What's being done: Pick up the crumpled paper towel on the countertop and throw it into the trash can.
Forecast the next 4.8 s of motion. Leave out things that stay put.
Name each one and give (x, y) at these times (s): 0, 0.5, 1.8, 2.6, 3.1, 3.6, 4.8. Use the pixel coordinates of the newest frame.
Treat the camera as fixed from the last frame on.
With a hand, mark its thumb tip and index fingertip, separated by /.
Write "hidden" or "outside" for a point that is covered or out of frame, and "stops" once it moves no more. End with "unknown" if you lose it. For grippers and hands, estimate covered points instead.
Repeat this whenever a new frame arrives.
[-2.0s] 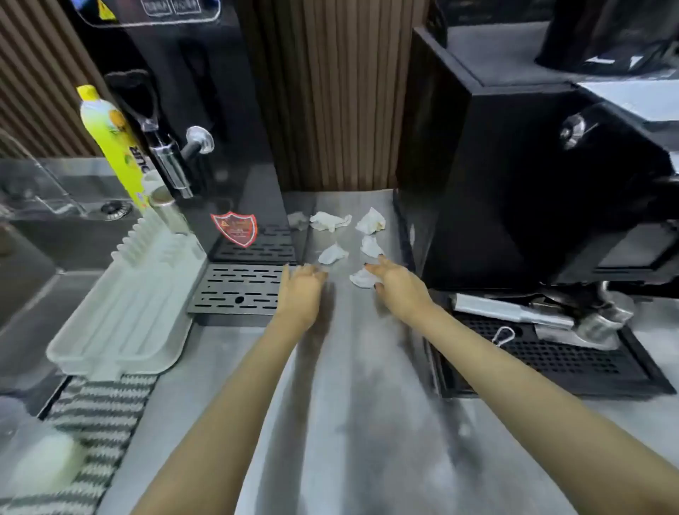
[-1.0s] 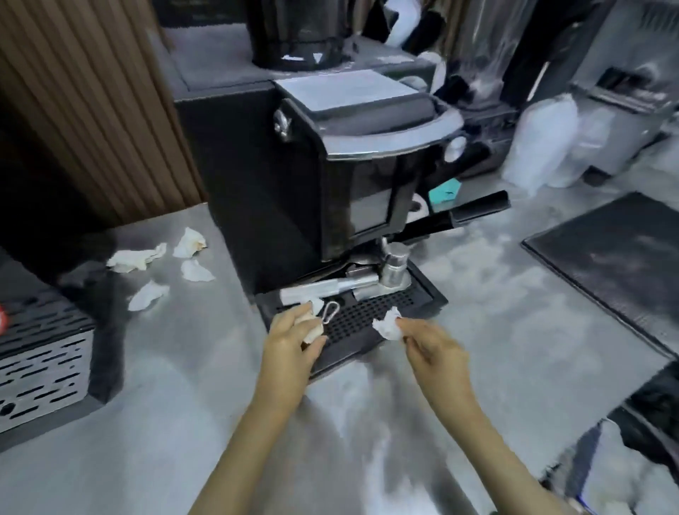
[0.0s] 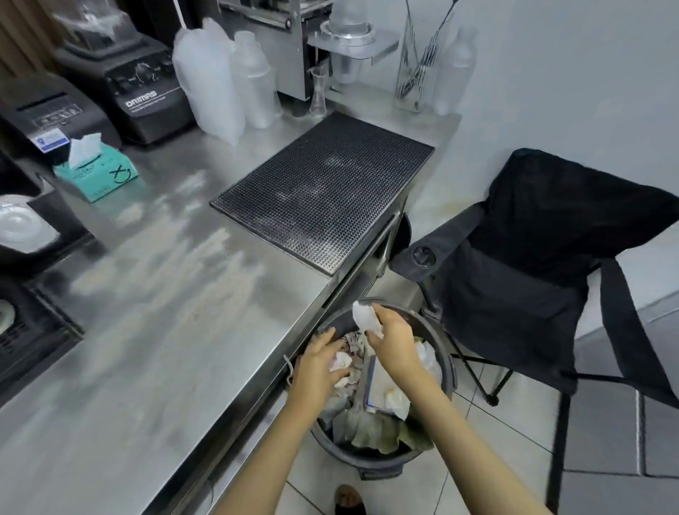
crumpled white paper towel: outside outside outside outside outside (221, 373) hidden
crumpled white paper towel: outside outside outside outside outside (329, 344) hidden
left hand: (347, 373)/(343, 338) (323, 328)/(318, 293) outside outside outside (215, 386)/(228, 367) (269, 349)/(267, 311)
right hand: (371, 333)/(372, 305) (366, 304)/(359, 274) outside unknown

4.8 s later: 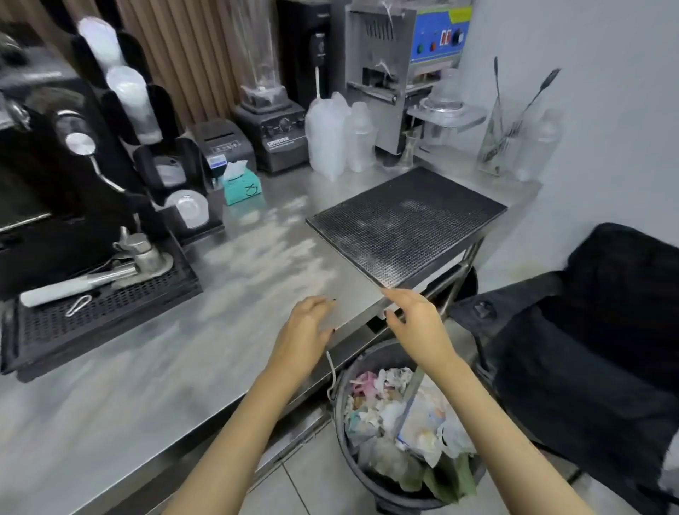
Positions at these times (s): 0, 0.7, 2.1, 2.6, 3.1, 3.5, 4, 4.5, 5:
crumpled white paper towel: outside outside outside outside (168, 306) (316, 336) (370, 367) hidden hidden
crumpled white paper towel: outside outside outside outside (218, 304) (381, 329) (395, 350) hidden hidden
left hand: (327, 327)/(333, 298) outside outside outside (156, 321)/(166, 308) (302, 347)/(315, 332) (368, 373)/(376, 348) (358, 339)/(363, 319) (284, 283)/(281, 266)
right hand: (389, 310)/(382, 287) (15, 356)/outside outside outside (217, 316)/(212, 295) (382, 335)/(381, 314) (399, 353)/(406, 329) (409, 326)/(405, 300) (345, 270)/(342, 249)

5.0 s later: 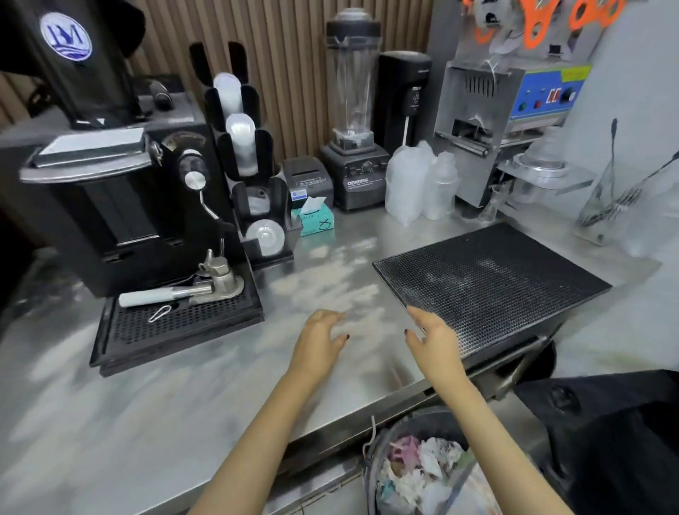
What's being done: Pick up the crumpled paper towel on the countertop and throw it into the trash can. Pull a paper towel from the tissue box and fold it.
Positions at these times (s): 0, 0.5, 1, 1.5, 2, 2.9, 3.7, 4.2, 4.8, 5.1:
smooth white paper towel sheet: (313, 204) (313, 204) (310, 207) (308, 199) (314, 184) (379, 169) (407, 327) (225, 380) outside outside
left hand: (344, 333)/(343, 313) (323, 233)/(317, 220) (315, 227)/(303, 216) (315, 228)/(304, 219) (315, 230)/(305, 221) (379, 220)/(357, 181) (385, 284)/(397, 290) (195, 351)/(197, 323) outside outside
right hand: (410, 332)/(409, 308) (353, 221)/(352, 210) (316, 205)/(323, 196) (323, 189)/(322, 193) (331, 157)/(328, 161) (412, 153)/(407, 156) (422, 312)/(423, 295) (253, 349)/(242, 334) (37, 363)/(2, 361) (11, 356)/outside

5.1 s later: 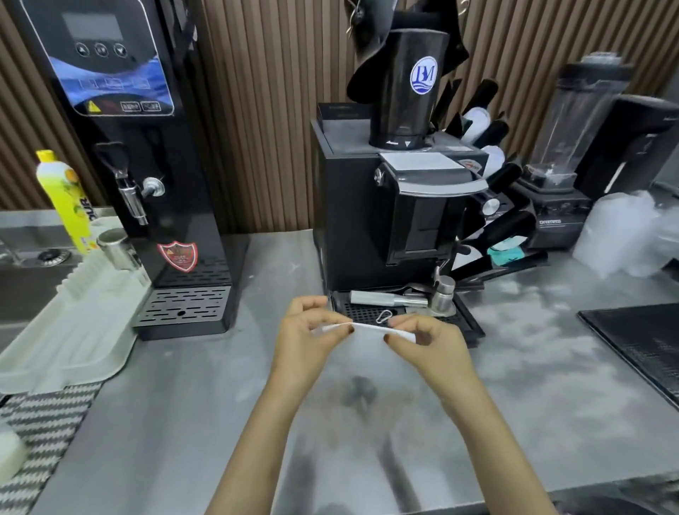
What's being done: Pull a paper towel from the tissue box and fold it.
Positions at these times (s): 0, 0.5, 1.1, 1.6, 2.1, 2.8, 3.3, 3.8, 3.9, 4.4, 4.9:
smooth white paper towel sheet: (368, 328) (386, 334) (411, 317) (426, 319) (413, 314) (417, 327) (415, 318) (407, 314) (408, 316) (407, 314) (401, 314)
left hand: (351, 326)/(354, 324) (361, 315)/(354, 295) (368, 302)/(368, 299) (392, 291)/(402, 306) (383, 284)/(391, 295) (384, 301)/(401, 301) (386, 294)/(397, 294) (373, 301)/(389, 299) (371, 301)/(389, 302) (387, 309)/(388, 297) (370, 314)/(385, 310)
right hand: (383, 338)/(389, 338) (399, 303)/(397, 304) (433, 277)/(427, 288) (445, 287)/(447, 286) (442, 294)/(457, 288) (442, 306)/(444, 301) (435, 293)/(435, 299) (427, 300)/(424, 295) (429, 301)/(426, 295) (423, 305)/(423, 287) (424, 309)/(419, 300)

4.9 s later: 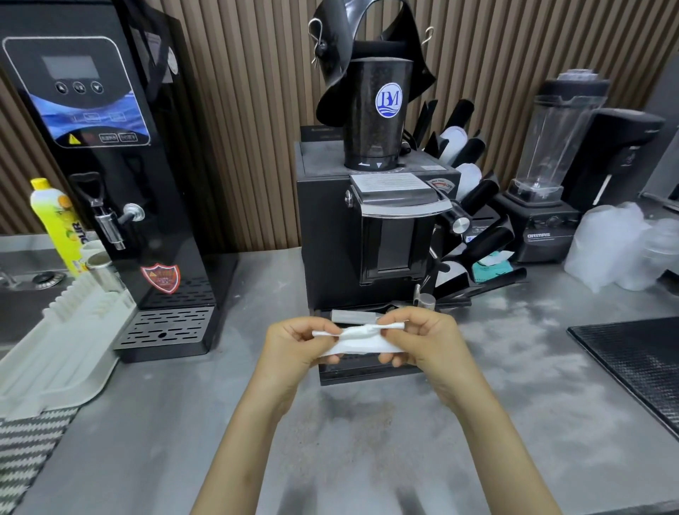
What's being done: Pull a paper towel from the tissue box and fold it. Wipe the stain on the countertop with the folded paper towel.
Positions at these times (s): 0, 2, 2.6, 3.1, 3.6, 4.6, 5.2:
smooth white paper towel sheet: (360, 339) (274, 289) (280, 327) (286, 370) (290, 322) (288, 389) (261, 402)
left hand: (331, 338)/(342, 335) (267, 290)/(262, 294) (268, 350)/(274, 341) (265, 382)/(269, 381) (280, 330)/(285, 332) (271, 403)/(278, 400) (247, 417)/(250, 429)
right hand: (384, 333)/(375, 325) (284, 286)/(285, 286) (291, 322)/(290, 325) (304, 405)/(299, 388) (304, 318)/(299, 318) (307, 436)/(305, 409) (296, 444)/(285, 428)

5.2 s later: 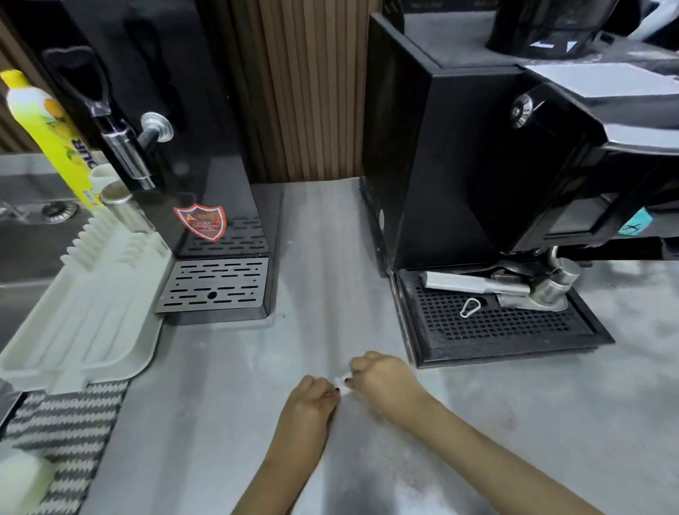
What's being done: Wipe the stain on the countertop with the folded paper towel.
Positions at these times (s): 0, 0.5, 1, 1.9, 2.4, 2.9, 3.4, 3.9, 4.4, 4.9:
smooth white paper towel sheet: (344, 383) (334, 343) (345, 362) (369, 358) (364, 389) (404, 469) (369, 391) (414, 449) (381, 486) outside
left hand: (333, 405)/(337, 417) (316, 371)/(325, 364) (321, 383)/(333, 374) (359, 370)/(358, 373) (340, 412)/(349, 407) outside (343, 412)/(349, 421) (394, 471)/(400, 473) (374, 476)/(374, 484) outside
right hand: (390, 434)/(376, 415) (357, 330)/(352, 327) (371, 350)/(367, 348) (400, 355)/(389, 349) (377, 382)/(381, 376) (417, 460)/(422, 462) (386, 381)/(386, 376) (439, 448)/(426, 437) outside outside

